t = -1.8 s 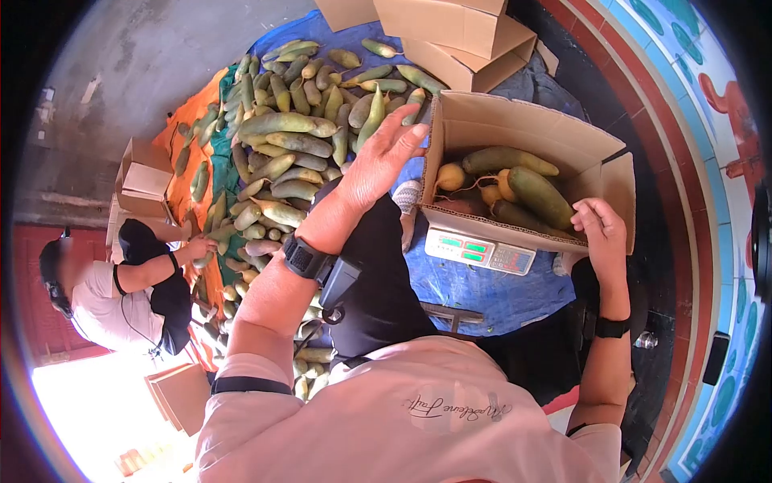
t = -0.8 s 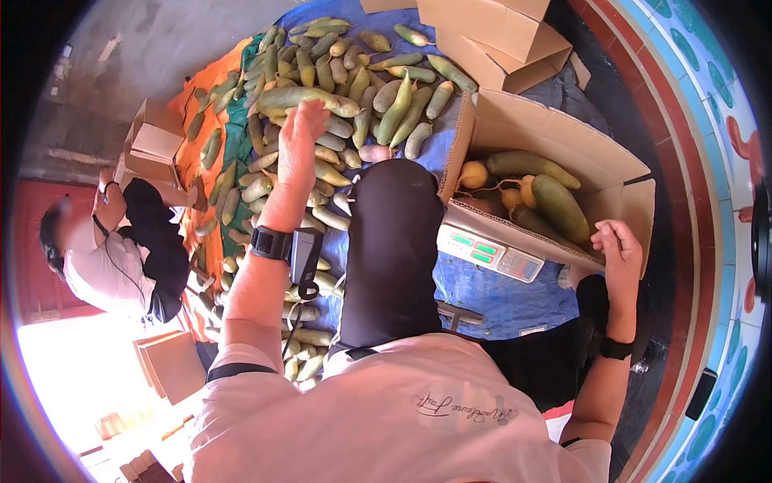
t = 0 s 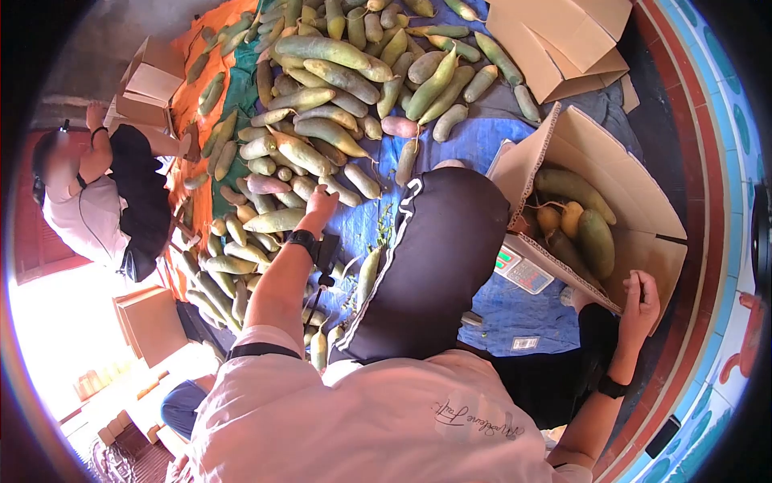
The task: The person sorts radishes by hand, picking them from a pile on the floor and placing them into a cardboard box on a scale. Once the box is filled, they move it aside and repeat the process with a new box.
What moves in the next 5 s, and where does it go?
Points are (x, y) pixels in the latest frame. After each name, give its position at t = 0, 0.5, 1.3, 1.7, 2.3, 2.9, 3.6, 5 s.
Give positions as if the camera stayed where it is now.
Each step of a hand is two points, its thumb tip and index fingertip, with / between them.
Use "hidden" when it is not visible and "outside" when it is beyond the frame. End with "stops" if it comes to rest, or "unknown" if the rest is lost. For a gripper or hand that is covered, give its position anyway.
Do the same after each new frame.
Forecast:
large pale green tapered radish: (302, 153) (296, 150) (326, 172) (350, 189) (351, 182) (393, 102) (598, 200) (587, 193)
left hand: (338, 195)/(325, 185) (336, 170)/(315, 155) (345, 186)/(340, 177) (364, 220)/(338, 191) (368, 197)/(354, 200) (403, 160)/(402, 129) (617, 214)/(627, 183) (463, 77)/(491, 103)
right hand: (635, 277)/(632, 275) (636, 277)/(633, 276) (635, 276)/(632, 276) (636, 276)/(632, 274) (636, 275)/(632, 274) (632, 284)/(632, 285) (628, 302)/(626, 304) (672, 309)/(669, 301)

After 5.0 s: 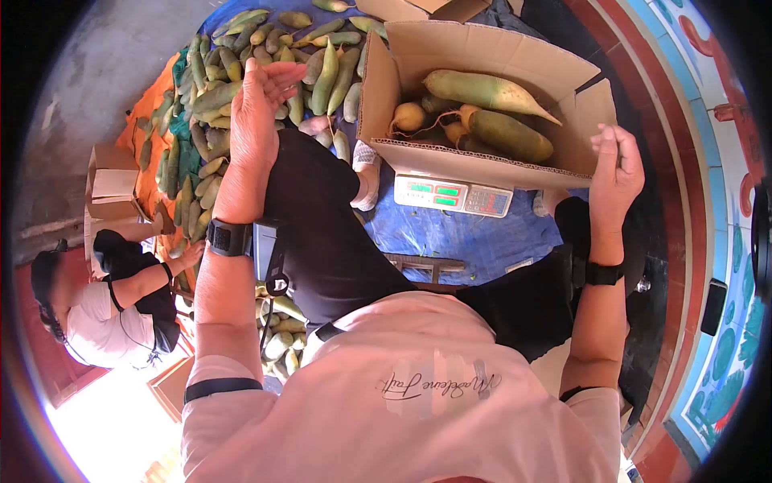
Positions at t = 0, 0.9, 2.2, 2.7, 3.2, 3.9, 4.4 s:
thick dark green radish: (509, 135) (509, 135) (510, 83) (234, 83) hidden hidden hidden
left hand: (250, 62)/(294, 63) (273, 57)/(316, 65) (302, 65)/(322, 81) (283, 75)/(305, 93) (294, 71)/(313, 87) (305, 66)/(323, 86) (304, 69)/(321, 89)
right hand: (606, 131)/(599, 128) (595, 130)/(592, 128) (530, 74)/(517, 41) outside (636, 132)/(626, 127) (603, 135)/(600, 130) (544, 130)/(548, 102)

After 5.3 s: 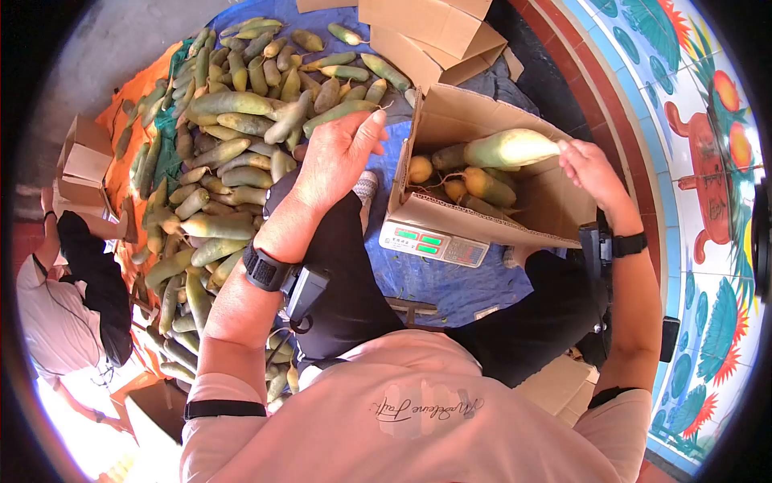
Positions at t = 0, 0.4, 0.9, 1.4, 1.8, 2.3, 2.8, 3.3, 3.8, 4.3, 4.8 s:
large pale green tapered radish: (511, 149) (554, 179) (525, 207) (522, 205) (519, 204) stops
short green radish with yellow end: (487, 186) (487, 186) (487, 186) (486, 186) (497, 193) (518, 63) (285, 159) stops
left hand: (380, 115)/(381, 137) (387, 115)/(385, 136) (392, 119)/(389, 140) (395, 127)/(384, 140) (394, 127)/(382, 138) (405, 147)/(388, 152) (395, 155)/(377, 158) (398, 154)/(384, 151) (401, 152)/(388, 149) (404, 155)/(391, 152) (406, 162)/(394, 158)
right hand: (560, 145)/(564, 168) (597, 166)/(604, 188) (549, 201)/(560, 206) (469, 178)/(463, 168) (477, 188)/(475, 183) outside/(504, 25) (465, 82)/(437, 76) (606, 211)/(597, 205) (598, 257)/(591, 252) (592, 262)/(585, 256) (587, 254)/(582, 249)

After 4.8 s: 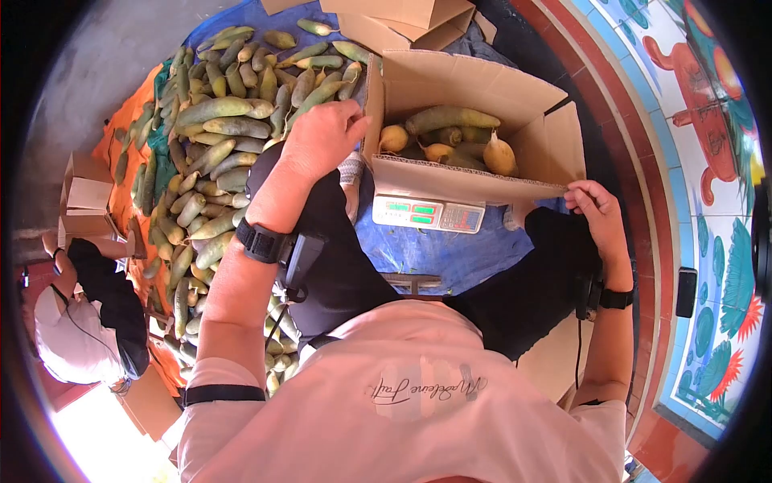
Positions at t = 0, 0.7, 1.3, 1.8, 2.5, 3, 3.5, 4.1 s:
long curved olive green radish: (452, 118) (452, 118) (452, 118) (445, 120) (473, 36) (266, 133) stops
right hand: (577, 195)/(570, 191) (499, 146)/(494, 135) (507, 128)/(503, 118) (488, 140)/(498, 136) (547, 4)/(547, 16) (437, 24)/(423, 31) (512, 142)/(514, 122) (507, 131)/(504, 130)

